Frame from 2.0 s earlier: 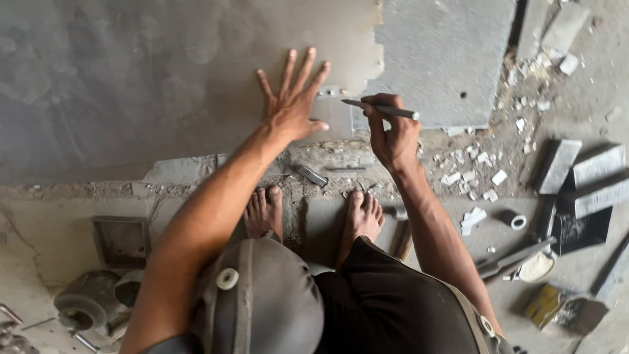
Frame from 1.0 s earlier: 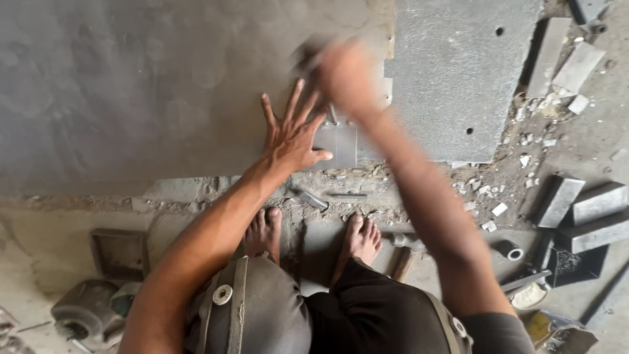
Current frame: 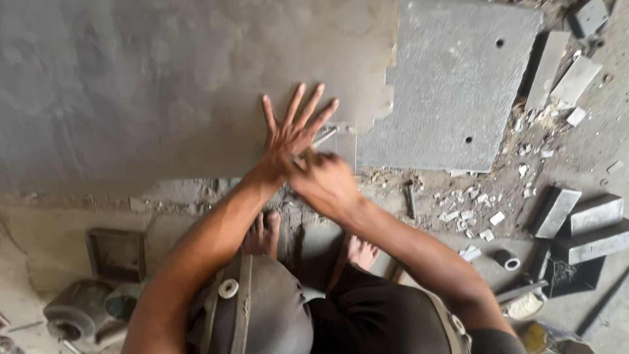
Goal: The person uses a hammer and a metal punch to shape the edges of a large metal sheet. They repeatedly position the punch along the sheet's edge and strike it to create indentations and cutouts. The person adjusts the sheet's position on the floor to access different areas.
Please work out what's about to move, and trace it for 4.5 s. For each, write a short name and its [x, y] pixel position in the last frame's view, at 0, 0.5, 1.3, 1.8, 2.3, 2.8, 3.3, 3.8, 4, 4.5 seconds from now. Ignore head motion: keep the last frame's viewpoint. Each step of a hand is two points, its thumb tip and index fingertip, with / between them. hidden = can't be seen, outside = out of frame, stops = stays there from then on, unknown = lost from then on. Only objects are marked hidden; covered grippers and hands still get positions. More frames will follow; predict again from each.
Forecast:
large notched metal sheet with riveted tabs: [192, 90] [192, 90] [192, 90] [192, 90] [202, 104] [202, 106] [204, 107] [201, 104] stops
pointed steel punch: [300, 162] [385, 181] [448, 215] [455, 215] stops
ball-peen hammer with wooden handle: [399, 274] [399, 274] [399, 274] [399, 274] [399, 274] [399, 274] [399, 274] [404, 268] [414, 256] [373, 161]
left hand: [338, 165]/[333, 98] [326, 163]/[326, 93] [329, 158]/[321, 109] [292, 163]/[324, 137] [290, 163]/[323, 137] [292, 184]/[323, 158] [298, 184]/[324, 156] [313, 174]/[343, 154] stops
right hand: [310, 149]/[302, 137] [371, 149]/[365, 149] [410, 205]/[410, 196] [369, 212]/[376, 205] [374, 209]/[377, 202] [354, 158]/[350, 157] [347, 147]/[343, 154] [393, 278]/[417, 265] [400, 272]/[416, 257] [377, 188]/[387, 164]

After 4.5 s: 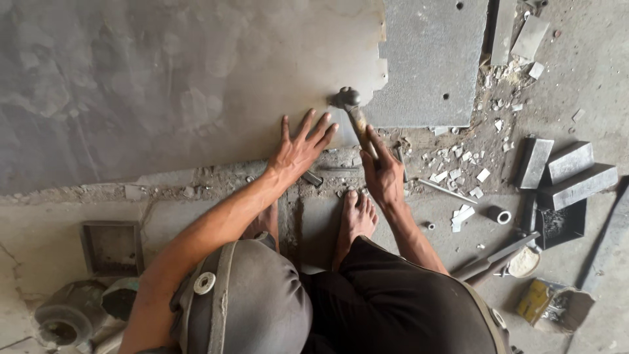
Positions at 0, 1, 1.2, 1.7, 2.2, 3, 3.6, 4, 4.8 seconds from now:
large notched metal sheet with riveted tabs: [187, 84] [192, 83] [193, 80] [207, 78] [208, 80] [191, 69] [196, 79] [189, 65] [179, 54]
ball-peen hammer with wooden handle: [362, 130] [418, 172] [418, 172] [418, 172] [418, 172] [414, 168] [370, 127] [373, 135] [424, 192]
left hand: [304, 148]/[333, 125] [304, 141]/[333, 119] [305, 143]/[332, 121] [310, 162]/[335, 139] [304, 157]/[333, 135] [316, 141]/[339, 113] [319, 143]/[342, 117] [312, 149]/[339, 123] [114, 179]/[126, 187]
right hand: [367, 152]/[375, 128] [352, 185]/[351, 177] [352, 186]/[350, 178] [353, 138]/[347, 133] [341, 130]/[339, 127] [408, 183]/[426, 174] [372, 159]/[383, 132] [374, 171]/[386, 143] [362, 137]/[364, 142]

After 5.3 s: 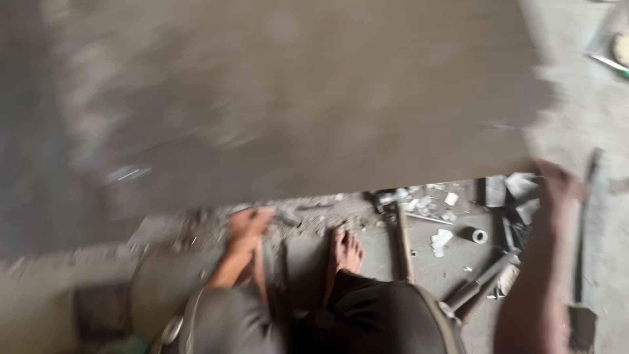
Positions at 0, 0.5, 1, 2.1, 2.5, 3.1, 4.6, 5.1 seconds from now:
large notched metal sheet with riveted tabs: [305, 93] [402, 97] [381, 107] [389, 103] [386, 102] [386, 102] [384, 123] [371, 122]
pointed steel punch: [429, 218] [429, 218] hidden [334, 132] [320, 131] [290, 98] hidden hidden
left hand: [259, 211]/[261, 212] [225, 129]/[216, 121] [225, 133]/[222, 133] [269, 120]/[257, 125] [299, 146]/[276, 108] [309, 168]/[291, 122] [277, 147]/[273, 146] [271, 154]/[266, 152]
right hand: [542, 165]/[535, 163] [417, 229]/[419, 225] [421, 210]/[419, 202] [345, 129]/[347, 127] [329, 127]/[331, 124] [293, 110]/[291, 100] [338, 195]/[337, 191] [315, 180]/[308, 176]

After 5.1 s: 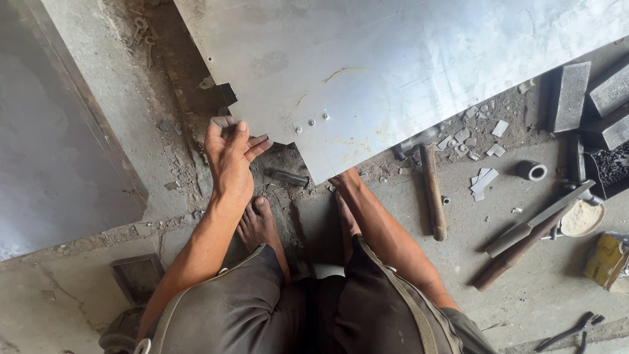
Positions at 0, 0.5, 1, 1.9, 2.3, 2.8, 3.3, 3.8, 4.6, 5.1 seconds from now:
large notched metal sheet with riveted tabs: [378, 61] [388, 57] [404, 45] [425, 27] [297, 52] [427, 61] [416, 38] [415, 33] [423, 9] [426, 10]
pointed steel punch: hidden hidden [391, 243] [391, 243] [391, 243] [391, 243] [431, 225] [304, 117] [265, 123] [323, 162]
ball-peen hammer with wooden handle: [431, 185] [431, 185] [431, 185] [385, 143] [503, 191] stops
left hand: [244, 124]/[238, 121] [250, 127]/[244, 123] [251, 112]/[246, 109] [280, 101]/[250, 96] [233, 99]/[206, 95] [275, 105]/[270, 104] [272, 110]/[259, 103] [275, 109]/[279, 107] [274, 110]/[276, 104] [265, 102]/[269, 98]
right hand: [319, 141]/[311, 135] [317, 142]/[312, 132] [392, 185]/[400, 170] [386, 168]/[397, 149] [437, 195]/[443, 186] [428, 209]/[445, 203] [428, 215]/[437, 213] [363, 97]/[363, 96] [296, 111]/[289, 101] [349, 171]/[348, 167]

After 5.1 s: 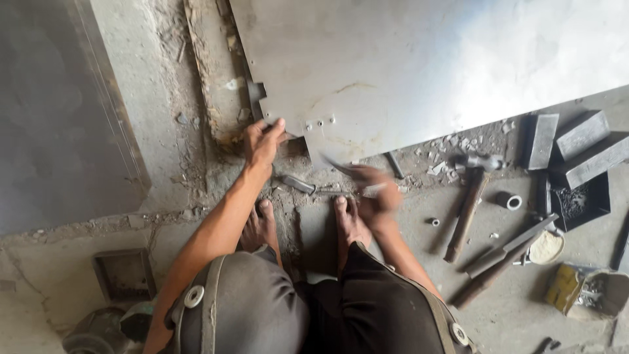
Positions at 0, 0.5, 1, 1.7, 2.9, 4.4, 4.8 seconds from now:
large notched metal sheet with riveted tabs: [418, 64] [433, 59] [431, 55] [430, 53] [287, 62] hidden hidden
pointed steel punch: [346, 170] [417, 267] [417, 267] [417, 267] [417, 267] hidden hidden
ball-peen hammer with wooden handle: [469, 206] [468, 200] [367, 159] [381, 176] [422, 229] hidden hidden
left hand: [282, 121]/[284, 118] [291, 115]/[284, 118] [294, 115]/[283, 120] [289, 115]/[284, 118] [254, 213]/[258, 213] outside outside
right hand: [357, 182]/[357, 179] [454, 224]/[468, 212] [372, 185]/[386, 159] [376, 202]/[394, 177] [490, 126]/[504, 111] [114, 211]/[82, 194] [206, 149]/[188, 137]

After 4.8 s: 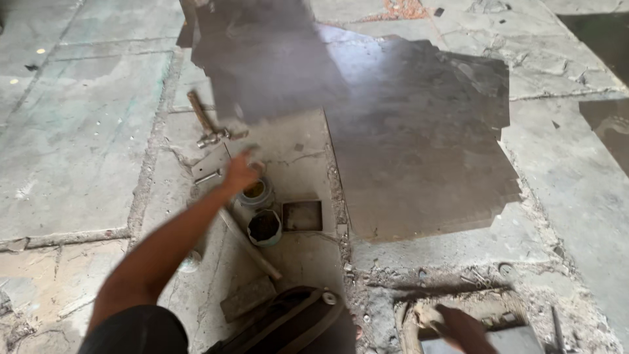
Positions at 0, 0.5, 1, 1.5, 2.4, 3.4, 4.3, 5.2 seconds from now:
large notched dark metal sheet: [418, 143] [418, 143] [402, 159] [395, 161] [393, 154] [386, 159] [507, 220] outside
left hand: [260, 164]/[254, 149] [428, 273]/[434, 264] [361, 240]/[357, 228] [357, 231]/[353, 225] [367, 265]/[369, 240] [354, 261]/[337, 268] [379, 293]/[371, 304] [375, 348]/[366, 337]
right hand: [430, 318]/[430, 301] outside outside outside outside [484, 338]/[470, 336] [555, 317]/[552, 319] outside

